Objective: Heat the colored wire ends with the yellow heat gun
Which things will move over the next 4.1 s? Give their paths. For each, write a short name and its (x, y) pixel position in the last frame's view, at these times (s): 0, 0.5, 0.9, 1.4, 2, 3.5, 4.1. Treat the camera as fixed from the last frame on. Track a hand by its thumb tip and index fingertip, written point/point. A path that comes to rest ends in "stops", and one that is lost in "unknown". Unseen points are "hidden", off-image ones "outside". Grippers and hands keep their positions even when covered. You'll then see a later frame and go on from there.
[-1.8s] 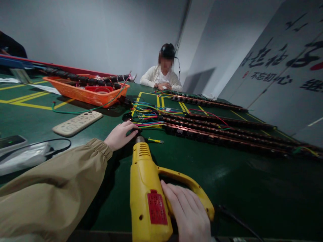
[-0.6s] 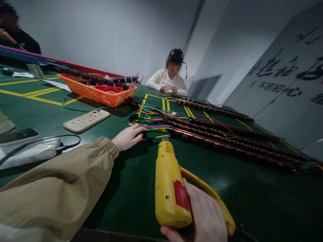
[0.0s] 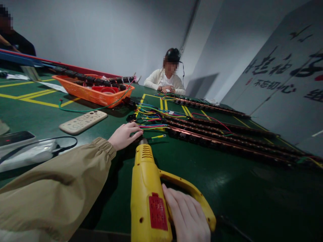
yellow heat gun: (150, 194) (162, 189) (173, 179) (173, 180) (161, 193) (168, 194) (166, 194)
right hand: (175, 214)/(164, 186) (160, 241)/(175, 182) (169, 213)/(184, 175) (165, 215)/(185, 175) outside/(175, 185) (172, 229)/(179, 186) (180, 220)/(178, 186)

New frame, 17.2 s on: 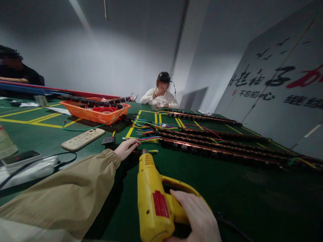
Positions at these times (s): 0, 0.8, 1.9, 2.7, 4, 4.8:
yellow heat gun: (153, 196) (166, 186) (162, 190) (156, 186) (167, 183) (138, 191)
right hand: outside/(171, 194) (159, 220)/(175, 180) (155, 236)/(172, 179) (142, 215)/(170, 176) (160, 217)/(175, 179) (122, 238)/(150, 183)

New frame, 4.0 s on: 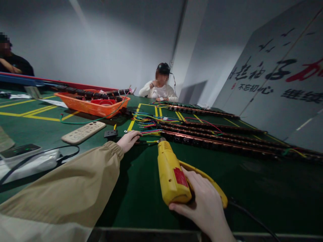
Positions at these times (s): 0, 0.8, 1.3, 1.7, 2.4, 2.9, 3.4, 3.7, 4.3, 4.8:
yellow heat gun: (173, 173) (146, 181) (154, 182) (163, 182) (164, 177) (153, 181) (172, 175) (166, 176) (137, 177) (157, 183)
right hand: (168, 204)/(180, 170) (134, 225)/(157, 174) (147, 234)/(162, 173) (159, 226)/(171, 173) (156, 212)/(172, 174) (146, 220)/(162, 173) (167, 207)/(180, 172) (156, 203)/(176, 173) (122, 217)/(149, 172) (152, 229)/(165, 174)

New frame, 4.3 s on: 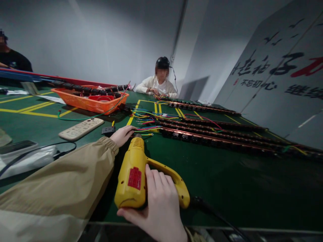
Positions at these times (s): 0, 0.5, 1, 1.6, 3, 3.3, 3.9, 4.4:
yellow heat gun: (133, 173) (152, 179) (163, 174) (138, 180) (151, 186) (162, 188) (171, 188) (172, 189)
long black and copper strip with colored wires: (207, 140) (207, 140) (207, 140) (207, 140) (213, 139) (211, 140) (211, 149) (210, 149)
short green wire with yellow-sleeved terminal: (145, 135) (147, 138) (146, 137) (128, 132) hidden hidden hidden hidden
left hand: (134, 131)/(138, 131) (133, 132)/(137, 131) (134, 132)/(137, 131) (115, 127)/(117, 125) (145, 134)/(146, 129) (143, 135)/(141, 134) (139, 145)/(140, 141) (139, 142)/(132, 140)
right hand: (117, 212)/(145, 168) (147, 224)/(161, 170) (155, 208)/(171, 170) (127, 219)/(150, 170) (150, 240)/(159, 175) (163, 241)/(169, 178) (167, 238)/(180, 183) (165, 236)/(184, 184)

